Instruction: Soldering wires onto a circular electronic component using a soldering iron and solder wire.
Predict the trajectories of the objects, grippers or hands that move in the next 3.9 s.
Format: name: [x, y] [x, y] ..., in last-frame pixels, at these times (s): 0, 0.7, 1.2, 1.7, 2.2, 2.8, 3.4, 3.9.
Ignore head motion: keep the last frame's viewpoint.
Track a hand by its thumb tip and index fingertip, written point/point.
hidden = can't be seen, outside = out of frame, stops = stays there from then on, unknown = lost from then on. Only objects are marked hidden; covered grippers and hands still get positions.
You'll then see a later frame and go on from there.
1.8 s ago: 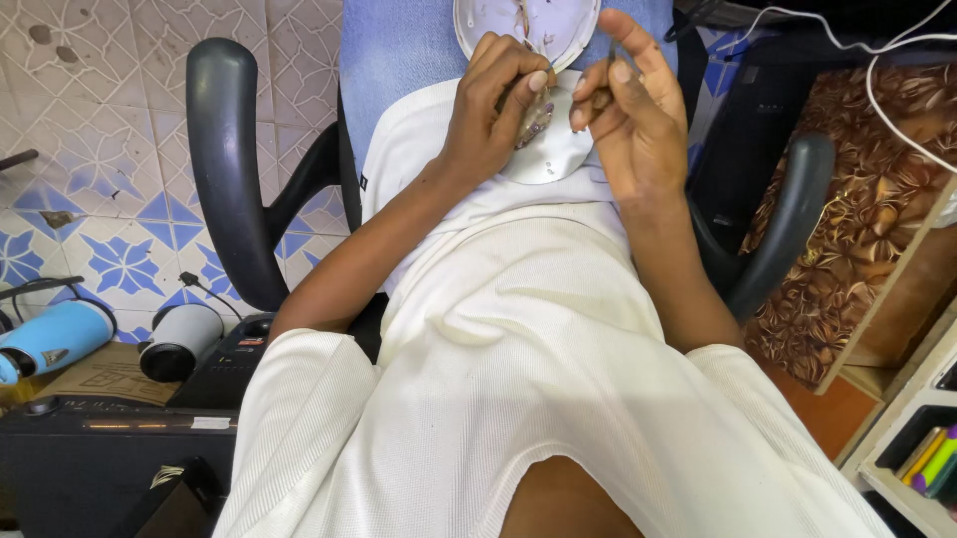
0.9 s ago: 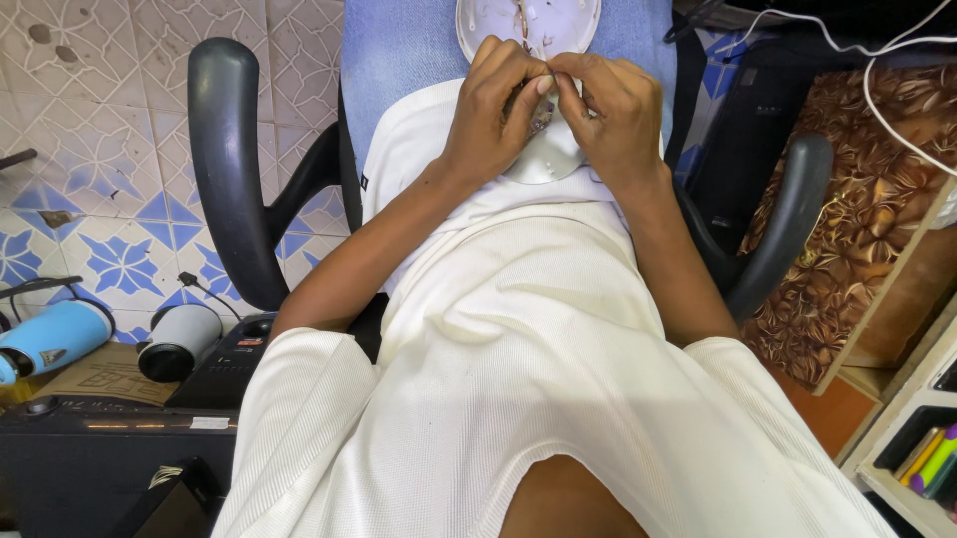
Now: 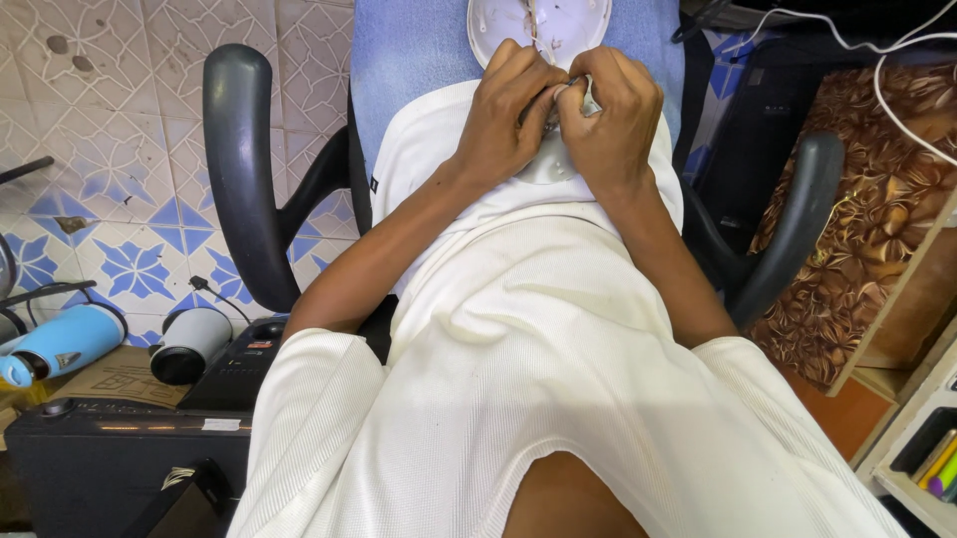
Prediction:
small metal blade: hidden [581, 71] [590, 68] [628, 54] [799, 36] hidden hidden hidden
right hand: [585, 85]/[580, 86] [598, 72]/[592, 76] [602, 73]/[598, 73] [624, 57]/[618, 63] outside/[782, 10] outside [571, 86]/[569, 48] [578, 103]/[590, 91]

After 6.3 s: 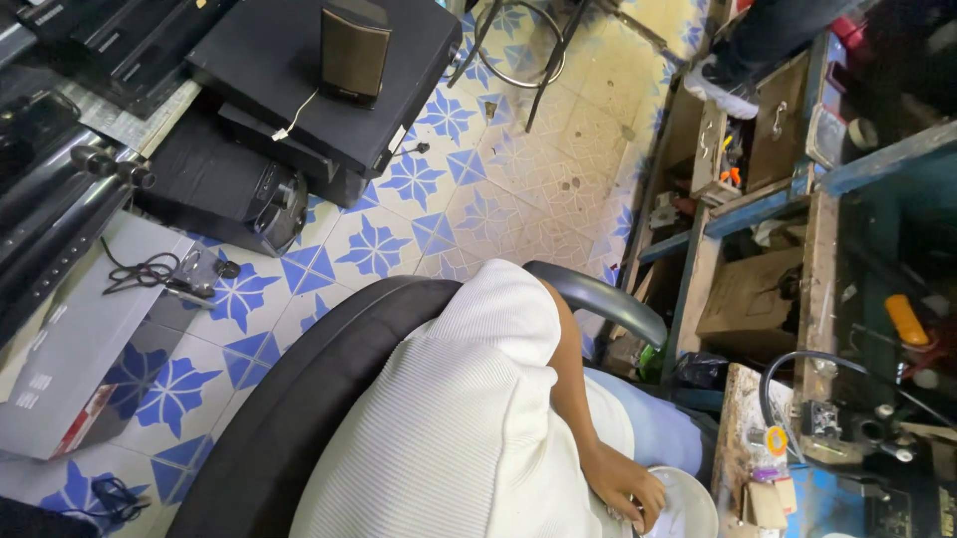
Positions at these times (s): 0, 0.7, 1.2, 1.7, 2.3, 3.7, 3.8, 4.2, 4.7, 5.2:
small circuit board with wires: hidden hidden hidden hidden [664, 519] outside outside outside [660, 531] outside
left hand: [643, 530]/outside outside outside outside [690, 534]/[687, 523] [655, 537]/outside [657, 528]/[676, 537] [652, 526]/[671, 526] [656, 527]/[673, 530] [660, 529]/[670, 536]

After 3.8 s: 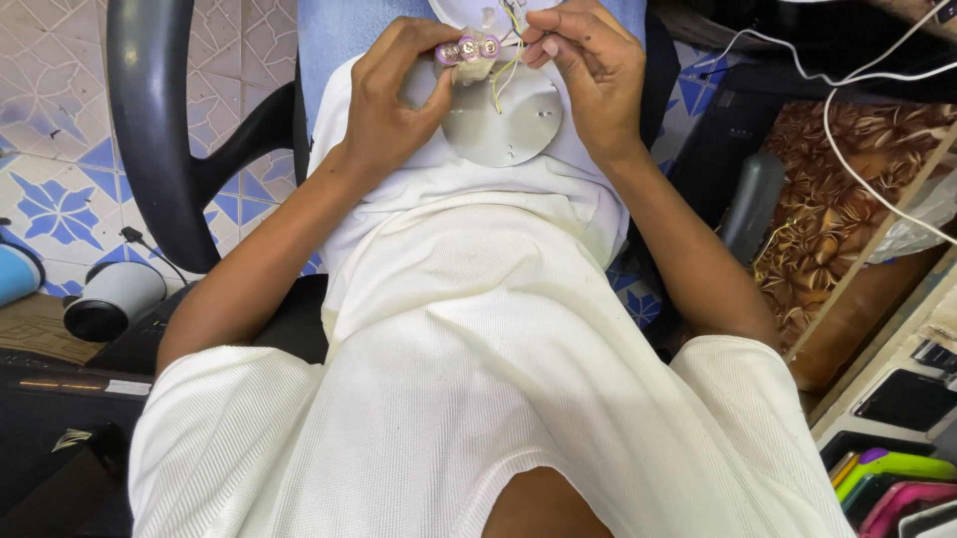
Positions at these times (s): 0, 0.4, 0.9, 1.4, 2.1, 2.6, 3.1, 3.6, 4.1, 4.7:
left hand: [451, 66]/[461, 40] [451, 62]/[450, 23] [451, 65]/[453, 29] [452, 60]/[462, 45] [433, 54]/[431, 21] [411, 56]/[432, 73] [416, 52]/[433, 73] [417, 56]/[439, 72] [417, 65]/[446, 71] [437, 67]/[460, 56]
right hand: [545, 37]/[530, 19] [513, 52]/[498, 45] [497, 45]/[488, 42] [502, 50]/[486, 45] [505, 62]/[493, 62] [531, 60]/[513, 64] [526, 50]/[510, 49] [517, 46]/[508, 44] [508, 54]/[499, 57] [513, 55]/[497, 59]

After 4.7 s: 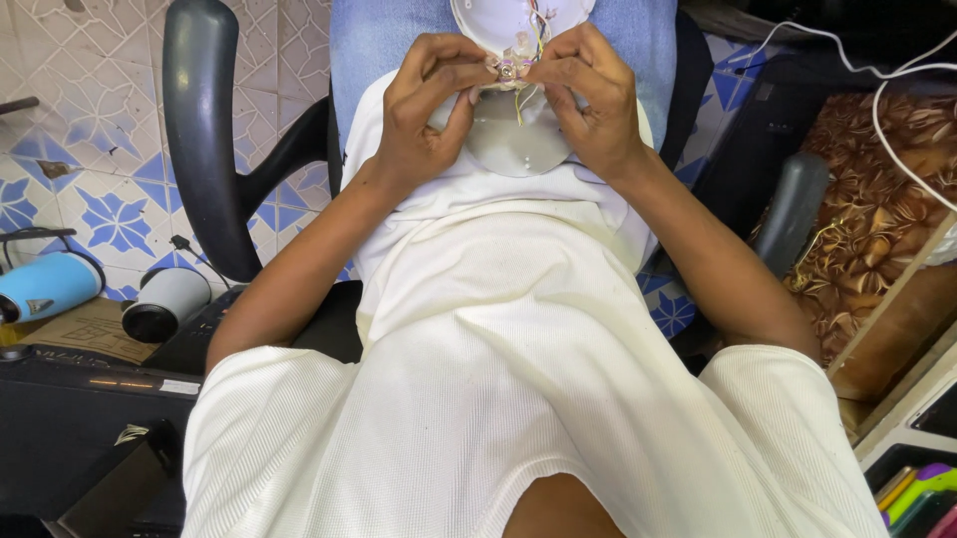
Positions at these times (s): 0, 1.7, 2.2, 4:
small circuit board with wires: [510, 72] [511, 79] [494, 85] [494, 85]
left hand: [468, 85]/[491, 74] [495, 89]/[492, 69] outside [483, 70]/[474, 25]
right hand: [543, 69]/[526, 73] [562, 45]/[560, 45] [594, 16]/outside unknown

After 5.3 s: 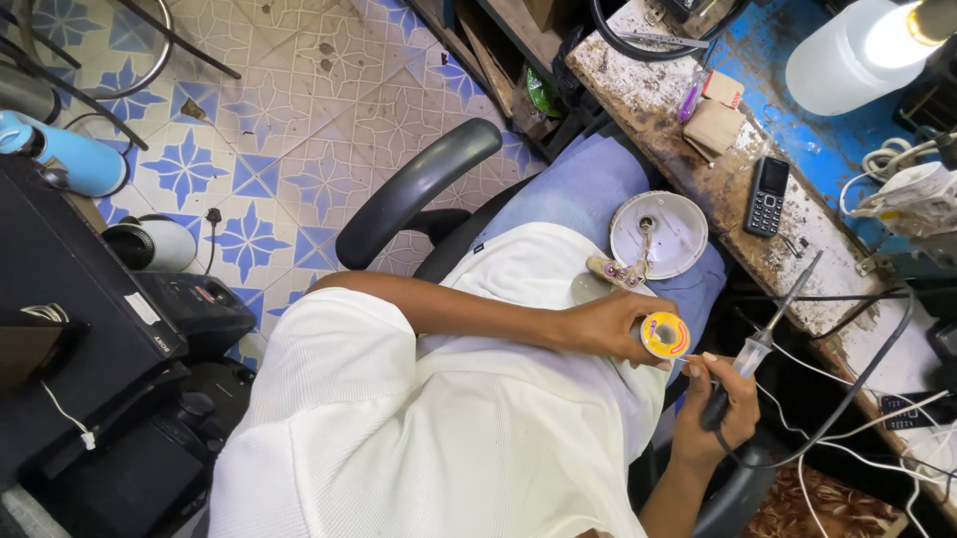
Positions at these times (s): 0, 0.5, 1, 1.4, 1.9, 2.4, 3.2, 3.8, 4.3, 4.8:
yellow solder wire spool: [664, 335] [644, 289] [647, 285] [639, 293] [642, 297] stops
soldering iron: [752, 353] [797, 366] [795, 410] [750, 399] [728, 384] stops
left hand: [672, 369]/[671, 347] [671, 310]/[662, 305] [661, 283]/[669, 285] [650, 284]/[659, 287] [645, 291]/[657, 289] [648, 293]/[656, 290] [640, 295]/[653, 289] [645, 295]/[653, 289] stops
right hand: [702, 366]/[709, 362] [750, 388]/[758, 371] [799, 426]/[802, 432] [775, 410]/[753, 408] [746, 393]/[736, 393] stops

